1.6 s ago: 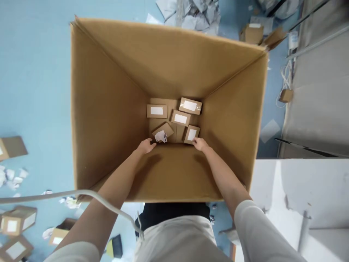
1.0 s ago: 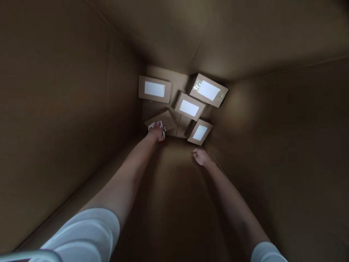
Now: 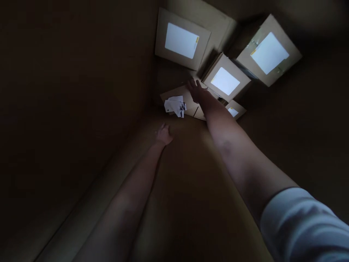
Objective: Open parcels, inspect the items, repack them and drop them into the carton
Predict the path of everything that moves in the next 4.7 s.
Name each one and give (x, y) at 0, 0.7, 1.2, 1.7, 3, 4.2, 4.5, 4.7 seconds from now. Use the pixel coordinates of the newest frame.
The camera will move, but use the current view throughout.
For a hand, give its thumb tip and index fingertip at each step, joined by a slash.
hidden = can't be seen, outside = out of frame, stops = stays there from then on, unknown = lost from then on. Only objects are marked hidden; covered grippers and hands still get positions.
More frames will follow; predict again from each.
small taped cardboard parcel: (181, 100) (181, 107) (183, 106) (184, 106) hidden outside outside outside
left hand: (174, 134)/(170, 127) (175, 122)/(165, 114) (178, 105)/(169, 98) (176, 106)/(171, 105) unknown
right hand: (183, 96)/(185, 85) (196, 115)/(193, 103) (194, 122)/(189, 110) (193, 117)/(198, 110) unknown

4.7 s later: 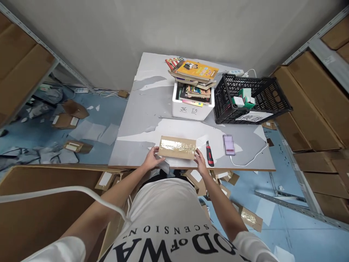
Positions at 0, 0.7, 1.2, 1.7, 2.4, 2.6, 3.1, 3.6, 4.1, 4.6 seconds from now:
left hand: (164, 159)/(160, 149) (163, 148)/(163, 148) (165, 146)/(165, 145) (164, 148)/(163, 147) (162, 158)/(164, 153) (162, 144)/(162, 147) (161, 141)/(162, 145) (162, 150)/(163, 150) (163, 145)/(161, 153) unknown
right hand: (197, 155)/(197, 149) (192, 152)/(191, 149) (191, 148)/(191, 152) (191, 148)/(191, 152) (191, 160)/(192, 153) (194, 148)/(194, 150) (195, 145)/(194, 147) (192, 152)/(192, 150) (190, 150)/(193, 153) (191, 164)/(192, 156)

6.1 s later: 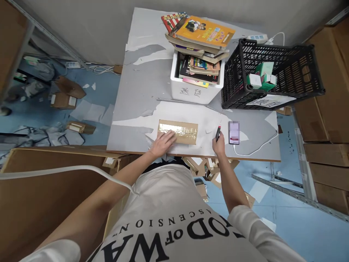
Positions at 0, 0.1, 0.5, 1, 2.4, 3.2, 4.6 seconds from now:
red and black utility knife: (218, 133) (211, 123) (167, 129) (169, 129) (212, 139) (205, 137) (205, 156)
left hand: (172, 142)/(175, 136) (170, 142)/(177, 138) (169, 141)/(177, 137) (169, 140)/(176, 137) (176, 144)/(176, 127) (177, 143)/(176, 120) (176, 144)/(176, 120)
right hand: (214, 139)/(219, 130) (209, 134)/(211, 122) (177, 134)/(167, 127) (178, 133)/(166, 128) (212, 145)/(212, 135) (205, 142)/(208, 134) (207, 163)/(207, 151)

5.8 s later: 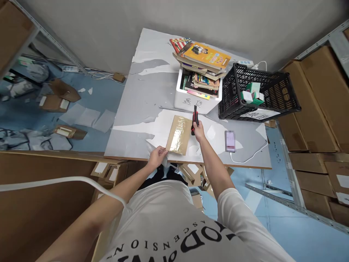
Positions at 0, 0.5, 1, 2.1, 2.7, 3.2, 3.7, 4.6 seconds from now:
red and black utility knife: (195, 120) (196, 154) (201, 144) (201, 146) (204, 145) (203, 151) (214, 149) hidden
left hand: (168, 152)/(166, 152) (173, 121)/(172, 115) (170, 120)/(169, 120) (176, 145)/(176, 125) (176, 144)/(175, 125) (176, 144)/(175, 124) (176, 139)/(176, 125) (170, 159)/(174, 143)
right hand: (193, 121)/(194, 121) (196, 155)/(194, 153) (199, 145)/(199, 143) (202, 150)/(204, 142) (205, 148)/(204, 139) (204, 156)/(203, 148) (213, 156)/(218, 149) (181, 134)/(182, 125)

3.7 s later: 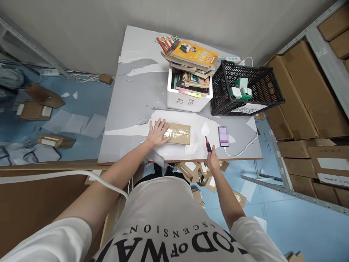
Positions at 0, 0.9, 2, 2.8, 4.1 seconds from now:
red and black utility knife: (208, 146) hidden (198, 148) stops
left hand: (171, 139)/(170, 126) (166, 159)/(169, 143) (156, 145)/(160, 125) (160, 140)/(158, 141) (160, 136)/(163, 128)
right hand: (208, 153)/(212, 146) (175, 134)/(176, 125) (177, 142)/(174, 140) unknown

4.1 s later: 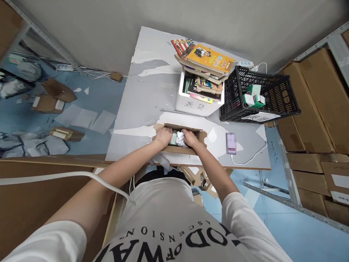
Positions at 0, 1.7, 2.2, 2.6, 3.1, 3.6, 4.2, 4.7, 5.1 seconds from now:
small taped cardboard parcel: (179, 140) (183, 143) (182, 144) (183, 147) (178, 148) (180, 155) (176, 152) (179, 149) (179, 148)
crumpled white paper: (181, 138) (182, 142) (182, 144) (184, 143) (181, 147) (183, 139) (139, 125) (136, 133) (131, 135)
left hand: (168, 140)/(172, 131) (178, 138)/(176, 138) (178, 141)/(176, 139) unknown
right hand: (186, 137)/(181, 134) (189, 139)/(185, 138) (189, 145)/(185, 141) (189, 141)/(186, 138) (187, 144)/(185, 143) (194, 130)/(190, 128) (191, 142)/(189, 138) (169, 142)/(174, 144) unknown

